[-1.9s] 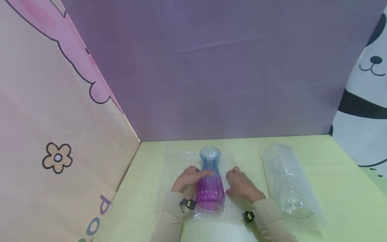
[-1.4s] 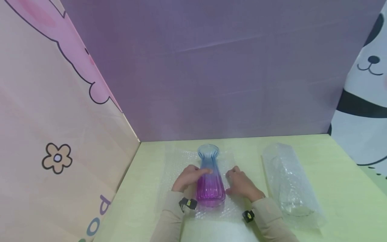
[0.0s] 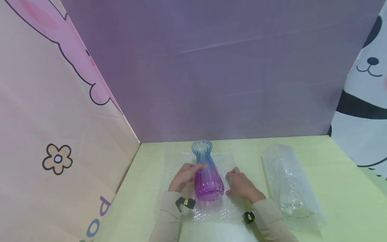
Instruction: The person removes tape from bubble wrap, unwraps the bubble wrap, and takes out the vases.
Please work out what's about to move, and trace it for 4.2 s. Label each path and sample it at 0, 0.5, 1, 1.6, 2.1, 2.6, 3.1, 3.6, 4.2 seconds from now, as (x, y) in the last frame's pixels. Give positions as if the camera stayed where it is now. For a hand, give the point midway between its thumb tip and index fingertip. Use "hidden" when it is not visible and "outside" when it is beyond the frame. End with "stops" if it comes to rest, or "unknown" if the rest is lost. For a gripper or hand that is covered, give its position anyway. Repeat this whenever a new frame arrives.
blue and purple glass vase: (207, 173) (207, 172) (206, 169) (205, 166) (205, 165) (204, 164) (203, 163) (203, 161) (203, 158)
left hand: (205, 169) (204, 167) (203, 164) (201, 161) (202, 161) (201, 160) (200, 160) (199, 158) (200, 155)

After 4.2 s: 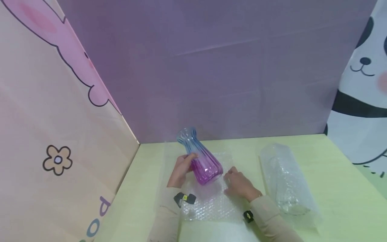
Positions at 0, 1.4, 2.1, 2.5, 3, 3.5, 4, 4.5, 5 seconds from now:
blue and purple glass vase: (201, 158) (198, 150) (195, 148) (191, 147) (190, 147) (189, 147) (188, 147) stops
left hand: (198, 155) (197, 149) (195, 147) (193, 148) (193, 147) (191, 146) (188, 145) (187, 145) (185, 144)

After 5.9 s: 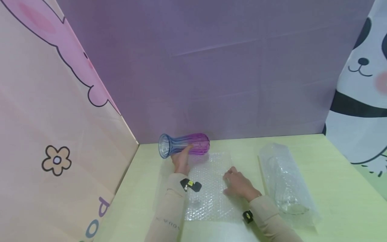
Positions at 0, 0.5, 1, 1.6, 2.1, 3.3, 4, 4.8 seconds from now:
blue and purple glass vase: (185, 145) (186, 144) (186, 144) (186, 143) (186, 143) (189, 138) (193, 136) (197, 134)
left hand: (185, 144) (186, 146) (188, 146) (188, 144) (187, 143) (190, 141) (195, 138) (198, 135)

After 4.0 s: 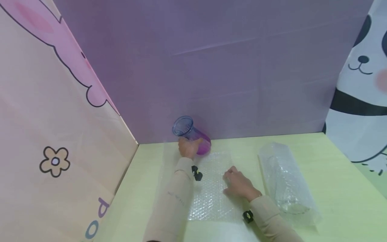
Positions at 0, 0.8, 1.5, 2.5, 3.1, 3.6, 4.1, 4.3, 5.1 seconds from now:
blue and purple glass vase: (193, 136) (197, 133) stops
bubble wrap sheet: (198, 186) (198, 186) (198, 186) (198, 186) (198, 186) (198, 186) (197, 186) (196, 185) (189, 186)
left hand: (194, 138) (197, 134) (201, 133) (198, 138) (203, 167) (206, 174) (207, 175) (207, 176) (199, 175)
right hand: (225, 184) (225, 185) (225, 185) (224, 185) (224, 184) (224, 184) (224, 184) (225, 184) (250, 167)

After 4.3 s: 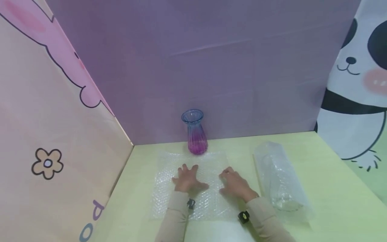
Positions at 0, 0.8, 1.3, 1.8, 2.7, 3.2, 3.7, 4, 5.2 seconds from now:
bubble wrap sheet: (193, 186) (185, 186) (182, 186) stops
bubble wrap sheet: (280, 180) (280, 180) (280, 180) (278, 179) (272, 179) (267, 178) stops
clear glass vase: (281, 184) (281, 184) (281, 184) (278, 183) (272, 183) (269, 181) stops
left hand: (203, 176) (196, 175) (193, 176) (199, 168) (257, 181) (269, 188) stops
right hand: (221, 184) (245, 166) (277, 166) (274, 169) (267, 168) (266, 166) (271, 167) (271, 169) (268, 169)

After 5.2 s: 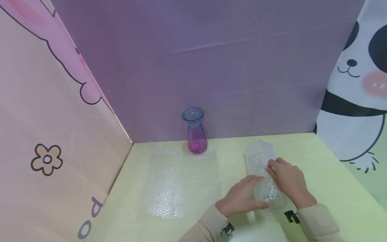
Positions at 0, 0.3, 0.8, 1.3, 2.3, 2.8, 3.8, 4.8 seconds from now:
bubble wrap sheet: (267, 177) (267, 178) (267, 178) (267, 178) (268, 178) (269, 178) (276, 180) (284, 181)
right hand: (268, 169) (269, 168) (269, 168) (269, 169) (274, 169) (276, 167) (298, 171) (312, 185)

